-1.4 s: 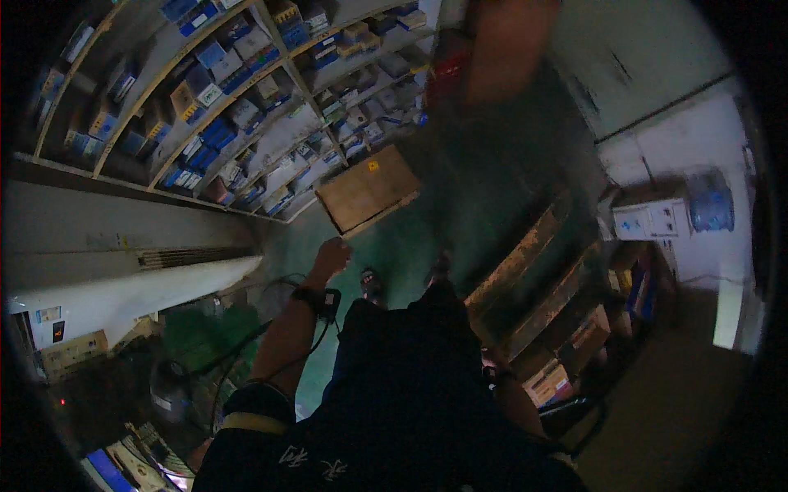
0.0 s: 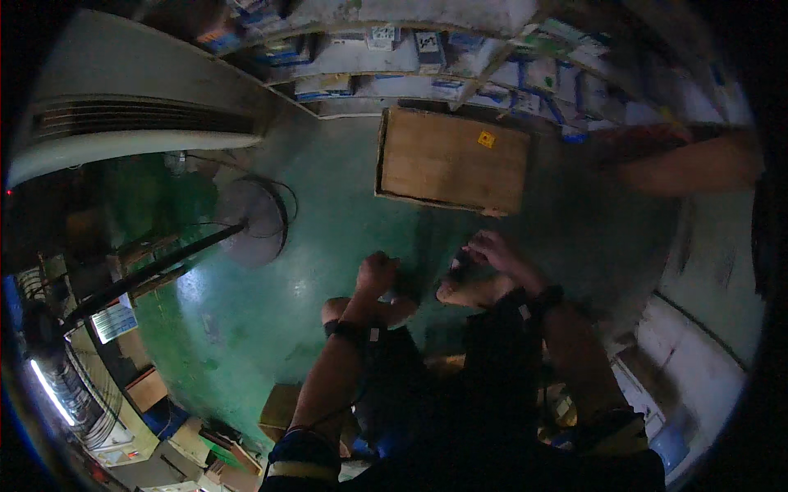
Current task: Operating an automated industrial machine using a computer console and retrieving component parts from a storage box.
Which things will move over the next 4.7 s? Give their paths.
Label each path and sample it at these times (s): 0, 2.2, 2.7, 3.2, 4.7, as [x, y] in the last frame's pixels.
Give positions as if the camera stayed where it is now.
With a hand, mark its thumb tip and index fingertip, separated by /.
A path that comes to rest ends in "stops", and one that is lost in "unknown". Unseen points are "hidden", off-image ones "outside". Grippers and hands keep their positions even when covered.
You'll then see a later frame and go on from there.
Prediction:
blue case with dusty lid and green sticker: hidden [594, 106] [594, 106] [594, 106] [567, 75]
left hand: [396, 272]/[395, 266] [413, 228]/[410, 216] [411, 223]/[416, 212] [412, 226]/[408, 212] [421, 230]/[417, 213]
right hand: [470, 242]/[469, 250] [433, 206]/[433, 204] [433, 200]/[429, 197] [472, 144]/[469, 142] [553, 80]/[589, 88]

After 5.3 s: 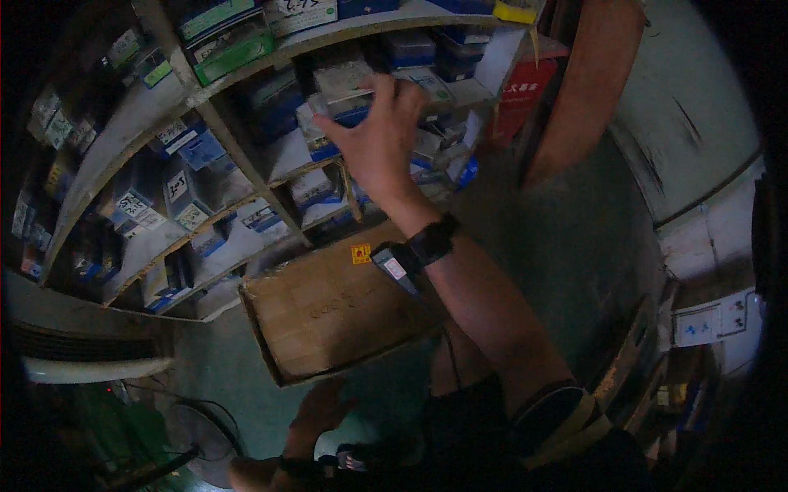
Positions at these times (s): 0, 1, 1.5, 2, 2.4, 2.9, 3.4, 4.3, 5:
blue drill bit case with clear hinged lid: [425, 148] [419, 173] [271, 340] [258, 370] [260, 385] outside hidden hidden hidden
blue case with dusty lid and green sticker: [346, 89] [323, 102] [323, 102] [323, 102] hidden hidden hidden hidden hidden
left hand: [355, 401]/[345, 382] [343, 390]/[334, 371] [259, 384]/[216, 328] [245, 411]/[208, 348] [243, 433]/[221, 378] unknown
right hand: [321, 123]/[366, 82] [436, 205]/[447, 142] [286, 379]/[251, 315] [270, 407]/[240, 350] [260, 378]/[255, 351] unknown

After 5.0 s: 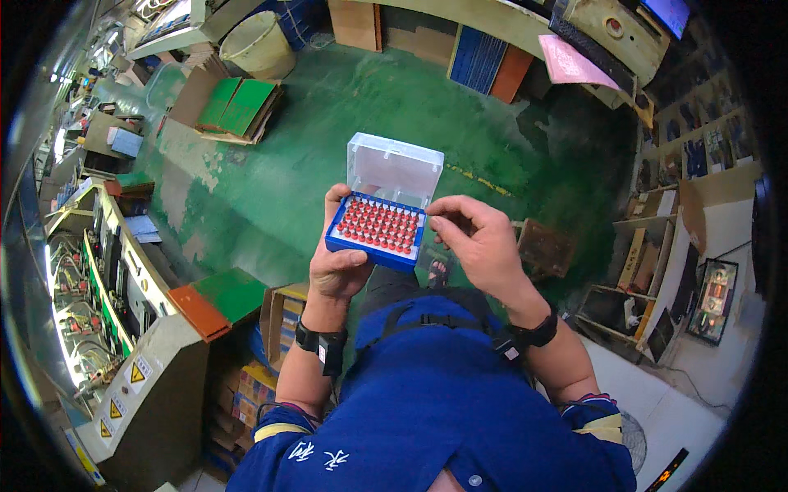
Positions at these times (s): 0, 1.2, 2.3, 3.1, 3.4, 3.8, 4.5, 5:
blue drill bit case with clear hinged lid: [379, 221] outside outside outside outside outside outside outside
left hand: [367, 257]/[347, 183] outside outside outside outside outside outside outside
right hand: [436, 224]/[432, 216] outside outside outside outside outside outside outside

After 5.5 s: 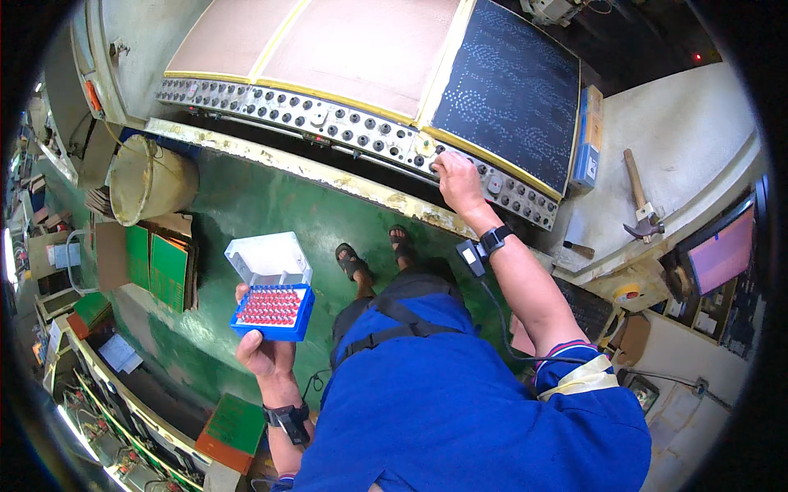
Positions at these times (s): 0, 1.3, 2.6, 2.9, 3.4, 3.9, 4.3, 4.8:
blue drill bit case with clear hinged lid: [272, 305] outside hidden hidden hidden hidden hidden hidden
left hand: [255, 336]/[244, 284] [348, 107]/[303, 47] [333, 111]/[316, 116] [401, 177]/[381, 176] [445, 280]/[440, 277] [514, 289]/[506, 270] [536, 300]/[541, 270] [536, 299]/[540, 272]
right hand: [436, 167]/[440, 167] [379, 145]/[373, 75] [565, 17]/[573, 28] [549, 302]/[539, 316] [604, 334]/[603, 339] [596, 313]/[610, 315] stops

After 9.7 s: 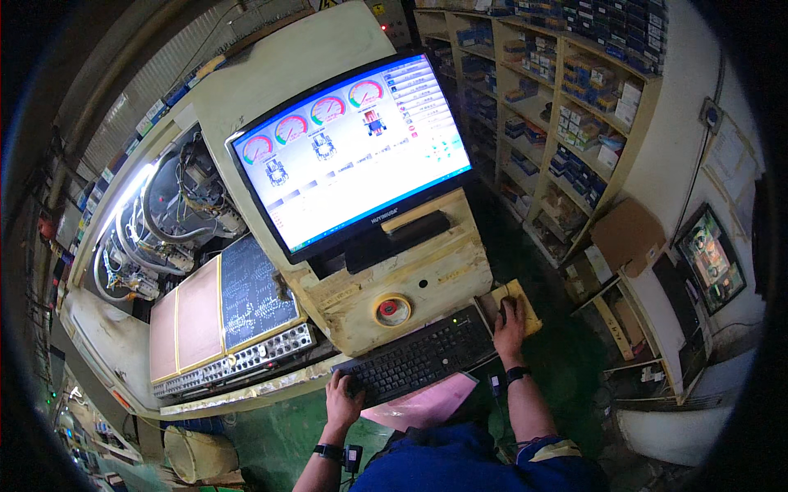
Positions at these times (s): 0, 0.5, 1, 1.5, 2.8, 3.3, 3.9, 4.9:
right hand: [500, 316]/[508, 299] [500, 314]/[511, 297] [500, 313]/[507, 300] [500, 315]/[507, 300] [505, 310]/[519, 293] [509, 310]/[523, 292] [501, 315]/[517, 297] [497, 325]/[506, 305]

